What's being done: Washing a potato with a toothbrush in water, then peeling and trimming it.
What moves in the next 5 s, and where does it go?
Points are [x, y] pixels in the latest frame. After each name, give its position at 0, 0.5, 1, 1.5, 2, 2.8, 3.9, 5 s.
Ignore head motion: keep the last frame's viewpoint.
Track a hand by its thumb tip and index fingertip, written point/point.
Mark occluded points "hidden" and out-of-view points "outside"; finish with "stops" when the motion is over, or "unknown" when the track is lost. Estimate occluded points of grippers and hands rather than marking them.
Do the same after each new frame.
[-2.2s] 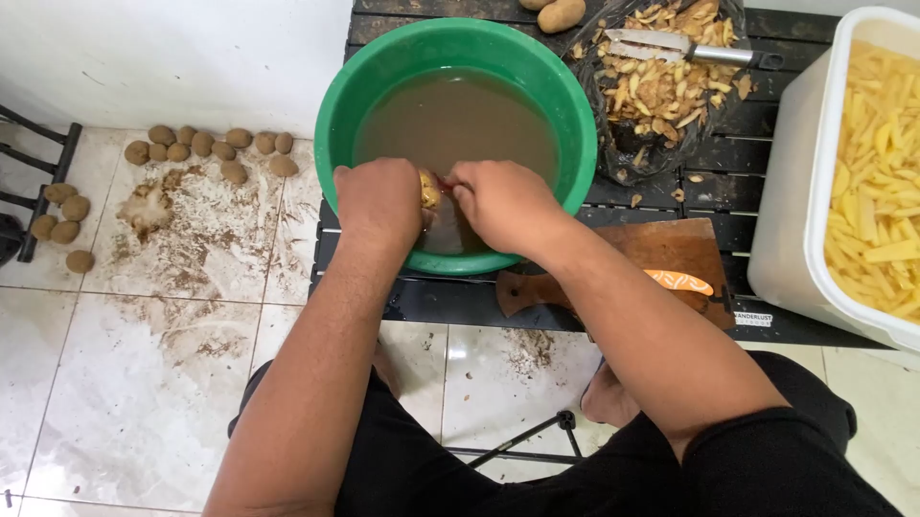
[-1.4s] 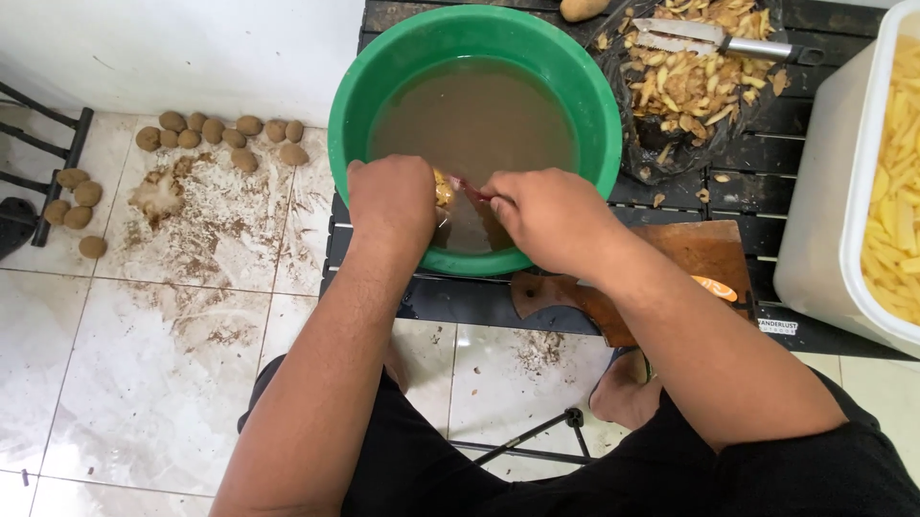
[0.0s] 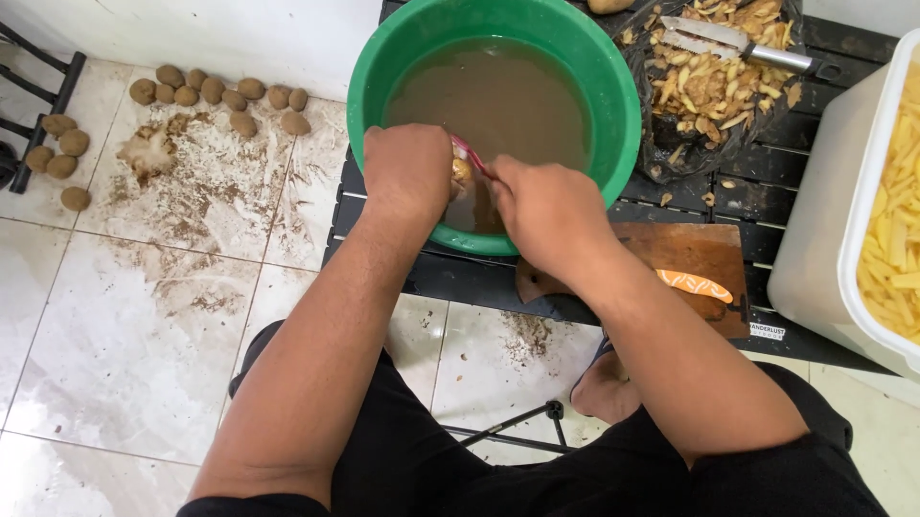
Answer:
yellow-brown potato: [459, 168] [468, 165] [467, 168] [470, 153] [465, 148] [465, 155] stops
red toothbrush: [482, 168] [488, 171] [479, 175] [478, 183] [482, 186] [481, 153] [504, 177] [484, 161]
left hand: [432, 188]/[430, 174] [464, 177]/[443, 157] [469, 171]/[443, 152] [442, 159]/[443, 154] [454, 175]/[439, 151] [471, 187]/[433, 137] [449, 168]/[440, 148] [462, 149]/[445, 166]
right hand: [501, 187]/[496, 189] [515, 194]/[513, 206] [512, 204]/[506, 214] [510, 215]/[505, 224] [512, 204]/[508, 212] [505, 171]/[509, 186] [534, 199]/[525, 209] [521, 187]/[519, 206]

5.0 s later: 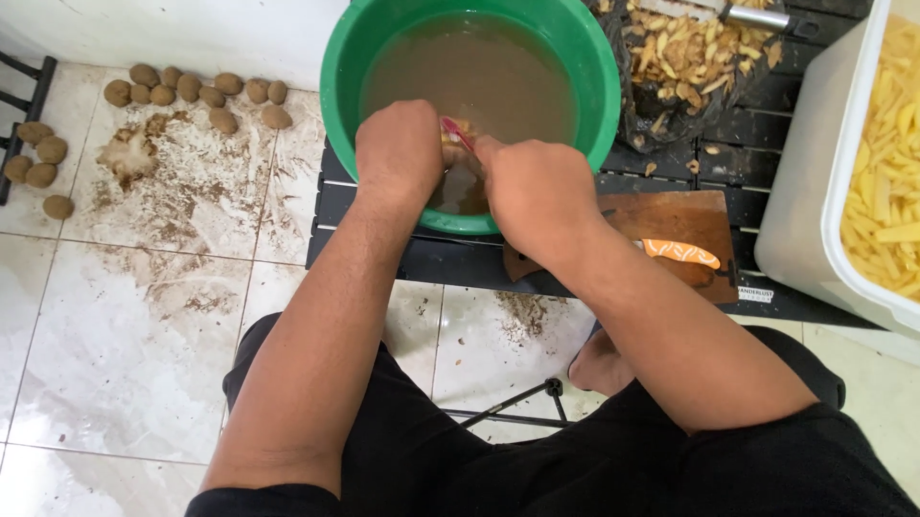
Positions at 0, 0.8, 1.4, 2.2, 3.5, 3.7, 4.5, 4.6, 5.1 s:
red toothbrush: [464, 139] [459, 134] [477, 139] [476, 135] [479, 126] [479, 135] [474, 128] [469, 123] [488, 136]
left hand: [443, 130]/[427, 148] [412, 149]/[423, 154] [450, 159]/[423, 150] [447, 162]/[425, 152] [460, 134]/[428, 144] [462, 152]/[422, 142] [459, 160]/[423, 137] stops
right hand: [503, 164]/[502, 183] [488, 162]/[459, 131] [511, 178]/[504, 169] [503, 158]/[501, 162] [501, 141]/[507, 152] [504, 153]/[498, 153] [497, 143]/[491, 151] [488, 131]/[474, 140] [512, 152]/[503, 155]

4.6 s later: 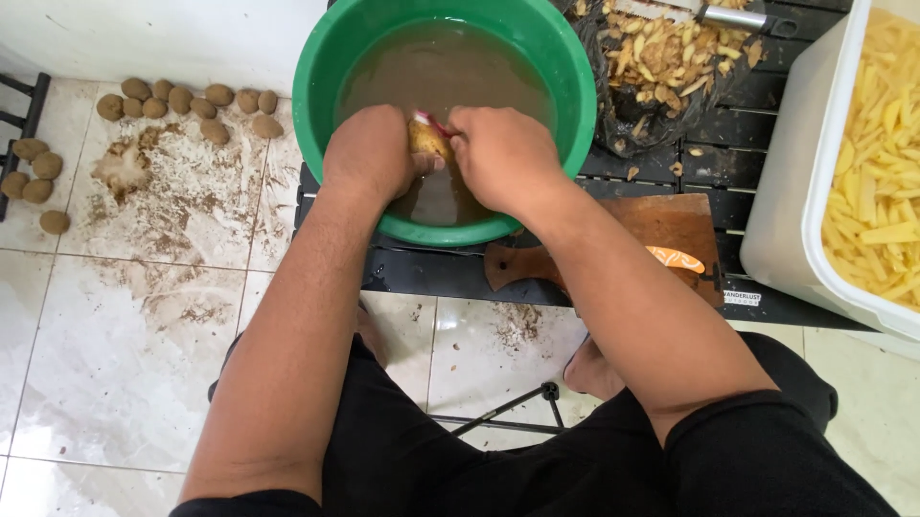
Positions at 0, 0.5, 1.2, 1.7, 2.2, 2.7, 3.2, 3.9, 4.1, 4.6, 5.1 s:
yellow-brown potato: [425, 139] [426, 138] [430, 142] [426, 149] [425, 153] [430, 154] [427, 149] [409, 160] [409, 155] [410, 166] [417, 147]
red toothbrush: [444, 129] [463, 142] [477, 160] [456, 154] [450, 158] [457, 162] [443, 147] [430, 157] [437, 149] [433, 162] [446, 175]
left hand: [439, 166]/[402, 146] [439, 167]/[404, 147] [450, 164]/[417, 110] [446, 172]/[399, 154] [435, 173]/[408, 136] [435, 175]/[418, 129] [422, 178]/[401, 135] [408, 205]/[380, 152] [406, 190]/[392, 131] [424, 208]/[396, 172] [409, 173]/[397, 132]
right hand: [463, 137]/[451, 146] [488, 157]/[480, 161] [508, 181]/[508, 190] [482, 174]/[483, 179] [482, 183]/[480, 186] [482, 181]/[491, 191] [460, 146]/[451, 159] [445, 162]/[450, 183] [457, 163]/[461, 178] [459, 183]/[466, 188] [485, 194]/[484, 208]

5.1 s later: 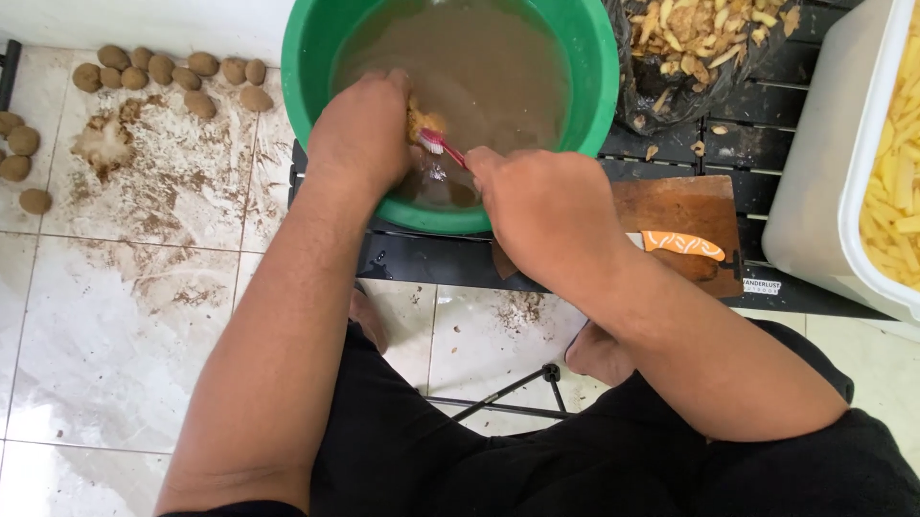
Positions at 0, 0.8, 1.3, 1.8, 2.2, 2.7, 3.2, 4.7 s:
red toothbrush: [456, 155] [465, 134] [462, 135] [457, 126] [438, 122] [432, 130] [440, 126] [480, 143]
left hand: [413, 152]/[400, 106] [441, 148]/[395, 107] [388, 145]/[394, 137] [441, 144]/[405, 132] [422, 154]/[394, 137] [425, 150]/[391, 135] [434, 145]/[395, 133] [427, 156]/[406, 137]
right hand: [498, 176]/[498, 192] [496, 157]/[504, 166] [490, 157]/[498, 166] [486, 145]/[485, 149] [474, 152]/[464, 140] [468, 164]/[459, 152] [481, 156]/[464, 146] [504, 154]/[495, 163]

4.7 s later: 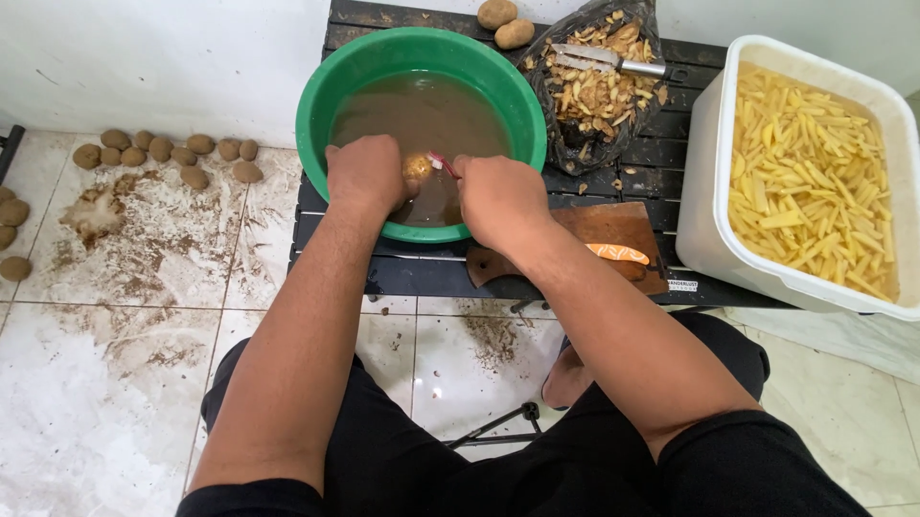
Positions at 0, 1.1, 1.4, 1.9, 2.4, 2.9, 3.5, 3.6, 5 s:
red toothbrush: [450, 169] [444, 171] [437, 162] [432, 161] [437, 176] [452, 161] [463, 152] [455, 164] [435, 157]
left hand: [408, 190]/[391, 178] [410, 189]/[391, 172] [398, 188]/[391, 179] [395, 186]/[391, 181] [424, 191]/[392, 177] [429, 202]/[406, 163] [418, 183]/[400, 171] [420, 184]/[391, 167] [400, 184]/[393, 163]
right hand: [468, 174]/[462, 186] [463, 181]/[457, 198] [457, 173]/[450, 189] [449, 172]/[444, 189] [457, 191]/[458, 209] [465, 171]/[467, 185] [480, 166]/[477, 157] [471, 180]/[476, 177] [453, 166]/[455, 183]

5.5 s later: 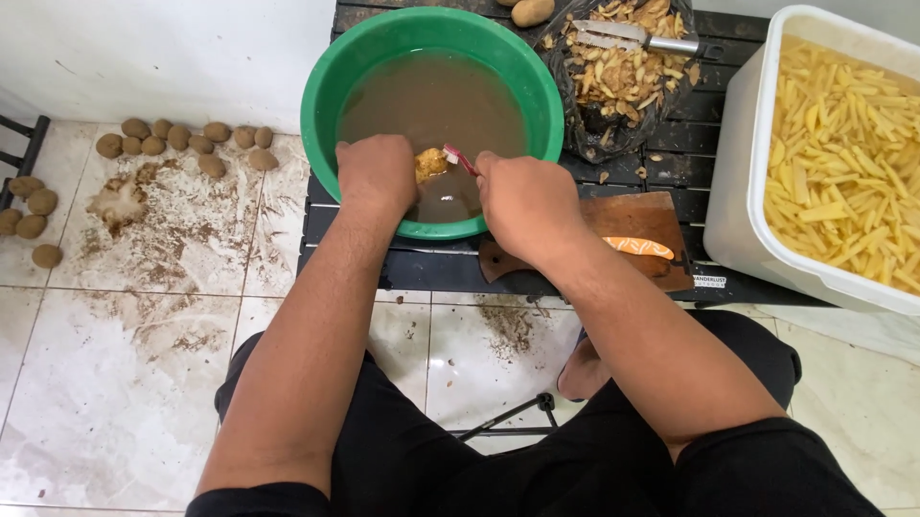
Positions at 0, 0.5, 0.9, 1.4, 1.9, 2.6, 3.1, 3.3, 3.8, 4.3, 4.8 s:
red toothbrush: [467, 167] [458, 158] [442, 146] [444, 148] [432, 146] [430, 150] [431, 151] [434, 153] [451, 155] [437, 145] [434, 156]
left hand: [391, 179]/[401, 178] [432, 186]/[404, 144] [427, 183]/[406, 145] [420, 178]/[405, 148] [420, 173]/[402, 156] [427, 173]/[398, 165] [426, 171]/[398, 164] [423, 171]/[398, 163] [429, 171]/[394, 163] [431, 169]/[396, 165] [406, 171]/[391, 168]
right hand: [486, 183]/[492, 200] [471, 173]/[485, 196] [459, 148]/[453, 166] [463, 157]/[463, 174] [446, 158]/[448, 177] [446, 167]/[447, 193] [444, 152]/[451, 186] [447, 157]/[454, 190] [467, 162]/[466, 185] [449, 148]/[451, 175] [454, 170]/[459, 197]

